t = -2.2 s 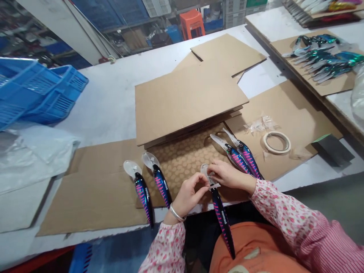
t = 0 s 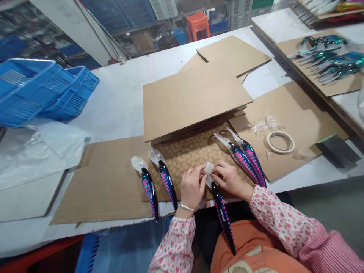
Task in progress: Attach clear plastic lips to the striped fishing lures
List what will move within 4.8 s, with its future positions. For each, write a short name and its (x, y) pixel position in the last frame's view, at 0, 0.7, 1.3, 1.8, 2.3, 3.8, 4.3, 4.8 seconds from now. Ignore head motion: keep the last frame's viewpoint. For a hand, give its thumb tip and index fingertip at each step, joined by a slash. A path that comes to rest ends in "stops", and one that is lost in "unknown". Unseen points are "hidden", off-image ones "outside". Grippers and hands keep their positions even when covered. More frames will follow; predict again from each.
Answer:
pink-striped fishing lure: (221, 208) (220, 207) (201, 175) (173, 178) stops
pink-striped fishing lure: (239, 156) (239, 156) (232, 158) (219, 181) (219, 167) (216, 182) (218, 185) (220, 206)
roll of masking tape: (280, 142) (280, 142) (280, 142) (279, 139) (258, 161) (276, 140) stops
left hand: (205, 175)/(207, 168) (207, 173)/(206, 166) (207, 200)/(214, 180) (209, 176)/(209, 164) (246, 178)/(247, 164) (205, 151)/(206, 149) (208, 160)/(208, 158) (213, 178)/(211, 177)
right hand: (212, 174)/(211, 176) (215, 175)/(214, 177) (240, 176)/(232, 167) (270, 154)/(266, 150) (257, 176)/(256, 174) (261, 152)/(257, 144) (216, 167)/(213, 160) (223, 173)/(222, 173)

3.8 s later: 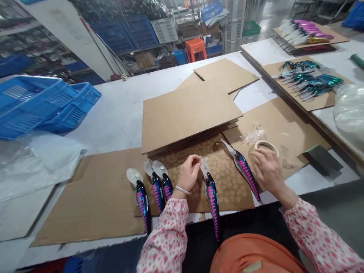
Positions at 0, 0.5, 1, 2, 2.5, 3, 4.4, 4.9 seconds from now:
pink-striped fishing lure: (211, 193) (212, 196) (214, 217) (216, 221) (215, 221) (215, 219) (215, 220) (193, 186)
left hand: (200, 162)/(201, 161) (203, 171)/(203, 169) (208, 189)/(206, 188) (206, 185)/(208, 184) (205, 184)/(207, 180) (205, 186)/(206, 185) (206, 185)/(207, 181) (209, 208)/(205, 189)
right hand: (252, 162)/(248, 155) (211, 177)/(208, 171) (218, 184)/(217, 183) (210, 182)/(212, 185) (211, 185)/(211, 186) (212, 183)/(212, 184) (215, 195)/(214, 193) (204, 198)/(197, 187)

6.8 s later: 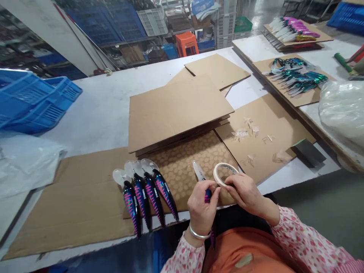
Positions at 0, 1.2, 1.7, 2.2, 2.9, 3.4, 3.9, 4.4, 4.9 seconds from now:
pink-striped fishing lure: (207, 196) (207, 196) (209, 218) (208, 223) (208, 224) (205, 222) (202, 217) (202, 218) (203, 221)
roll of masking tape: (226, 174) (244, 144) stops
strip of masking tape: hidden (206, 177) (207, 184) (209, 201) hidden hidden hidden hidden hidden
left hand: (217, 188)/(216, 184) (199, 183)/(200, 184) (202, 184)/(203, 185) (205, 201)/(204, 201) (202, 189)/(205, 187) (198, 188)/(201, 188) (194, 186)/(194, 186) (196, 187)/(196, 191) (194, 184)/(197, 178)
right hand: (227, 187)/(226, 188) (247, 151)/(242, 149) (215, 178)/(215, 179) (207, 189)/(209, 190) (207, 191)/(208, 189) (206, 185)/(206, 186) (204, 182)/(204, 183) (202, 184)/(200, 187) (201, 184)/(200, 186)

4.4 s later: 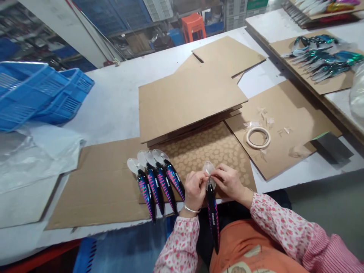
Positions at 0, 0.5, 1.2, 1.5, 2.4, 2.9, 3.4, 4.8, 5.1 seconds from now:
pink-striped fishing lure: (212, 208) (213, 210) (214, 211) (217, 213) (154, 186) stops
pink-striped fishing lure: hidden hidden hidden hidden hidden (164, 126) (162, 133) (222, 179) (219, 168)
roll of masking tape: (258, 137) (258, 137) (258, 137) (258, 137) (258, 137) (258, 137) (258, 137) (250, 132) (241, 158)
brown cardboard sheet: (189, 99) (189, 99) (189, 99) (189, 99) (185, 105) (146, 92) (106, 112) stops
left hand: (206, 178)/(207, 182) (204, 175)/(207, 169) (206, 176)/(204, 172) (209, 177)/(206, 170) unknown
right hand: (212, 176)/(210, 178) (211, 176)/(210, 177) (210, 174)/(212, 176) (215, 216)/(212, 194) (235, 96)/(240, 97) (163, 84)/(174, 95) (173, 135)/(173, 128) (252, 142)/(251, 144) (241, 174)/(241, 172)

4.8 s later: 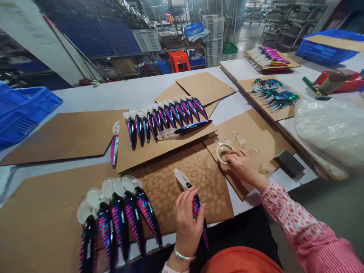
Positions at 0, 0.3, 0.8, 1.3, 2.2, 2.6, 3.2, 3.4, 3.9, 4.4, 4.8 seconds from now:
pink-striped fishing lure: (195, 205) (190, 194) (190, 194) (190, 194) (193, 209) (201, 231) (200, 231) (200, 231) (199, 232) stops
roll of masking tape: (226, 153) (216, 180) (218, 183) (218, 182) (238, 158) stops
strip of masking tape: hidden hidden (210, 201) (210, 200) (186, 179) (196, 207) hidden hidden hidden hidden hidden
left hand: (202, 203)/(198, 191) (208, 198)/(206, 185) (203, 205)/(203, 204) (203, 207)/(203, 210) (183, 179)/(182, 180) (191, 209)/(189, 207) (189, 196)/(190, 198) (189, 196)/(190, 195) (185, 199)/(188, 197) (185, 199)/(185, 197) (185, 202)/(187, 198)
right hand: (227, 163)/(227, 164) (215, 197)/(215, 195) (214, 197)/(212, 196) (216, 191)/(214, 195) (226, 172)/(221, 166) (195, 201)/(195, 197) (192, 193)/(194, 197) (194, 198)/(196, 198) (192, 194)/(192, 195) (191, 198)/(192, 200) (191, 198)/(192, 201)

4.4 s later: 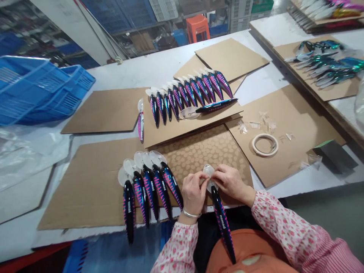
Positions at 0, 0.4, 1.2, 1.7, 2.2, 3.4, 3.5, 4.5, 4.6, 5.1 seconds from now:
pink-striped fishing lure: (220, 212) (220, 213) (220, 216) (169, 181) (167, 179) (190, 178) stops
pink-striped fishing lure: (141, 124) (141, 124) (141, 124) (141, 124) (131, 121) (236, 173) (235, 174) (243, 168) stops
roll of masking tape: (265, 145) (265, 145) (265, 145) (265, 145) (265, 145) (265, 145) (265, 145) (253, 167) (253, 168) (264, 144)
strip of masking tape: hidden hidden hidden hidden hidden hidden hidden (245, 181) (245, 181) (237, 170)
left hand: (207, 178)/(207, 177) (206, 181)/(208, 177) (209, 179)/(209, 172) (194, 196)/(183, 178) (190, 184)/(185, 172) (233, 182)/(237, 172) (231, 184)/(234, 173) (238, 183)/(237, 182) (238, 183)/(237, 182) (228, 175)/(229, 175)
right hand: (212, 178)/(213, 180) (212, 178)/(213, 181) (218, 210)/(215, 193) (183, 185)/(175, 180) (124, 147)/(124, 143) (254, 178)/(253, 177) (262, 162)/(259, 157) (251, 176)/(248, 176) (253, 176)/(247, 177) (273, 148)/(267, 149)

